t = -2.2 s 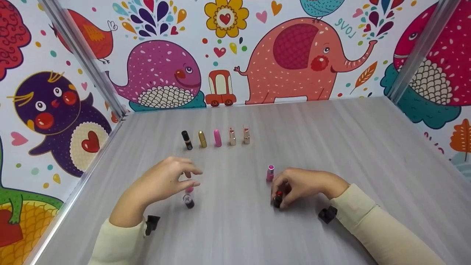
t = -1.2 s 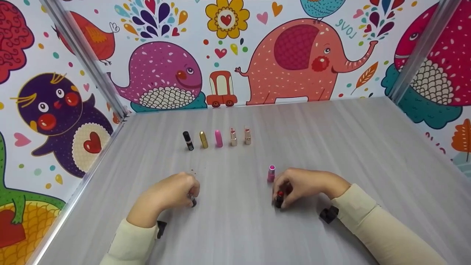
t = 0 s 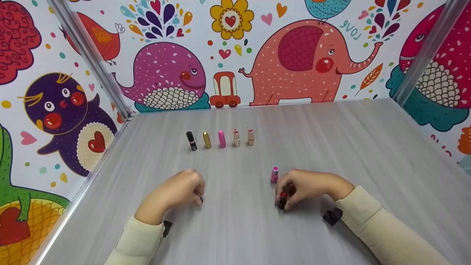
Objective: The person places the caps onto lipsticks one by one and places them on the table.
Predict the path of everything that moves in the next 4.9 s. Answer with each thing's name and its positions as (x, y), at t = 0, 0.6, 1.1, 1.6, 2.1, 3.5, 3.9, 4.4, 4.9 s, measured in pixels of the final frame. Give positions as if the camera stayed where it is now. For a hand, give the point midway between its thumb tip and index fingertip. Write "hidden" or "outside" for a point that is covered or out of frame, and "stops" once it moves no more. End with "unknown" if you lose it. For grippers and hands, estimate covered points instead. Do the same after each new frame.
black lipstick cap with clear top: (201, 199) (201, 199) (203, 193) (211, 181) (217, 169) (230, 163) (233, 165) (239, 168) (245, 174)
red lipstick in black tube: (283, 200) (283, 201) (284, 200) (284, 200) (284, 200) (296, 173) (292, 162) (285, 169) (279, 173)
left hand: (196, 204) (197, 205) (204, 197) (211, 185) (216, 174) (228, 168) (231, 170) (236, 174) (244, 180)
right hand: (282, 210) (281, 210) (282, 210) (282, 209) (283, 209) (296, 184) (291, 173) (284, 177) (278, 182)

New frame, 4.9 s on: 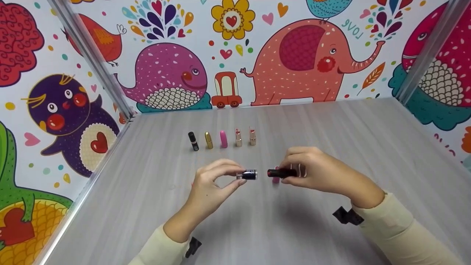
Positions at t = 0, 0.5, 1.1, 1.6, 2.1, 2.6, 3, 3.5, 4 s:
black lipstick cap with clear top: (247, 174) (253, 179) (257, 183) (258, 184) (259, 185) (259, 185) (257, 181) (263, 169) (272, 153)
red lipstick in black tube: (281, 173) (278, 178) (277, 182) (275, 183) (275, 184) (276, 184) (275, 179) (281, 168) (286, 157)
left hand: (246, 180) (252, 184) (255, 188) (256, 189) (257, 191) (258, 192) (252, 186) (221, 173) (203, 177)
right hand: (281, 182) (276, 187) (273, 190) (268, 193) (267, 192) (266, 192) (267, 187) (272, 176) (278, 165)

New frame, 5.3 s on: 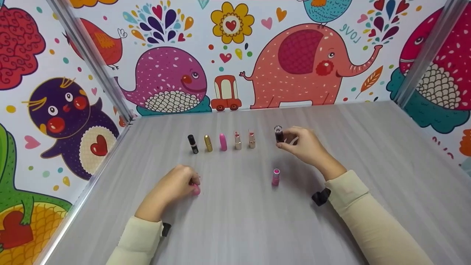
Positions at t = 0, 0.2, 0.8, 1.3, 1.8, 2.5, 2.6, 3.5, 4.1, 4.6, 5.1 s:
black lipstick cap with clear top: (279, 132) (279, 136) (274, 136) (271, 136) stops
red lipstick in black tube: (280, 140) (280, 142) (273, 145) (269, 143) stops
right hand: (277, 145) (278, 149) (273, 148) (270, 147) (270, 146) (271, 144) (272, 144) (283, 163) (282, 181) (274, 184) (272, 187)

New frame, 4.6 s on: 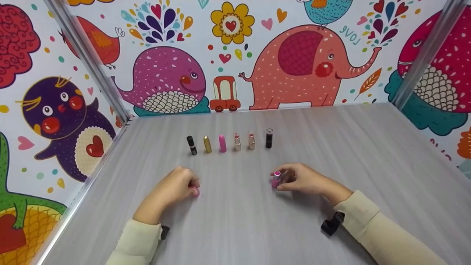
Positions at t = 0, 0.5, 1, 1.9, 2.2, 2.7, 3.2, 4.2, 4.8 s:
pink lipstick cap: (196, 192) (196, 192) (197, 193) (218, 178) (223, 174) (227, 167) (228, 164) (230, 166) (237, 172)
pink lipstick with silver sleeve: (276, 180) (276, 181) (276, 181) (277, 181) (277, 181) (278, 181) (278, 183) (282, 172) (274, 173)
left hand: (197, 195) (196, 195) (198, 196) (219, 182) (224, 178) (225, 171) (225, 168) (228, 170) (235, 176)

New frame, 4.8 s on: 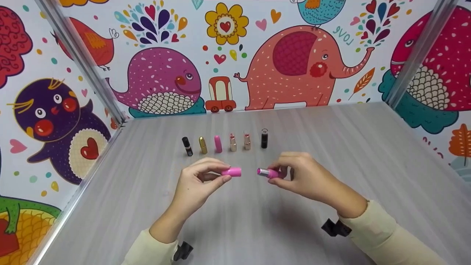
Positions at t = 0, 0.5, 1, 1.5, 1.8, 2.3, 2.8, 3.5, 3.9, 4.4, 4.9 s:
pink lipstick cap: (232, 172) (239, 177) (243, 181) (248, 185) (249, 187) (250, 188) (251, 188) (250, 187) (263, 165) (286, 140) (288, 134)
pink lipstick with silver sleeve: (269, 173) (264, 178) (264, 181) (264, 185) (263, 188) (263, 188) (264, 189) (263, 186) (273, 168) (286, 148) (287, 142)
left hand: (230, 177) (238, 182) (242, 185) (247, 190) (249, 191) (249, 192) (250, 193) (249, 192) (237, 179) (219, 166) (202, 161)
right hand: (268, 183) (263, 186) (262, 189) (259, 193) (258, 194) (258, 195) (257, 196) (258, 193) (268, 174) (284, 152) (285, 144)

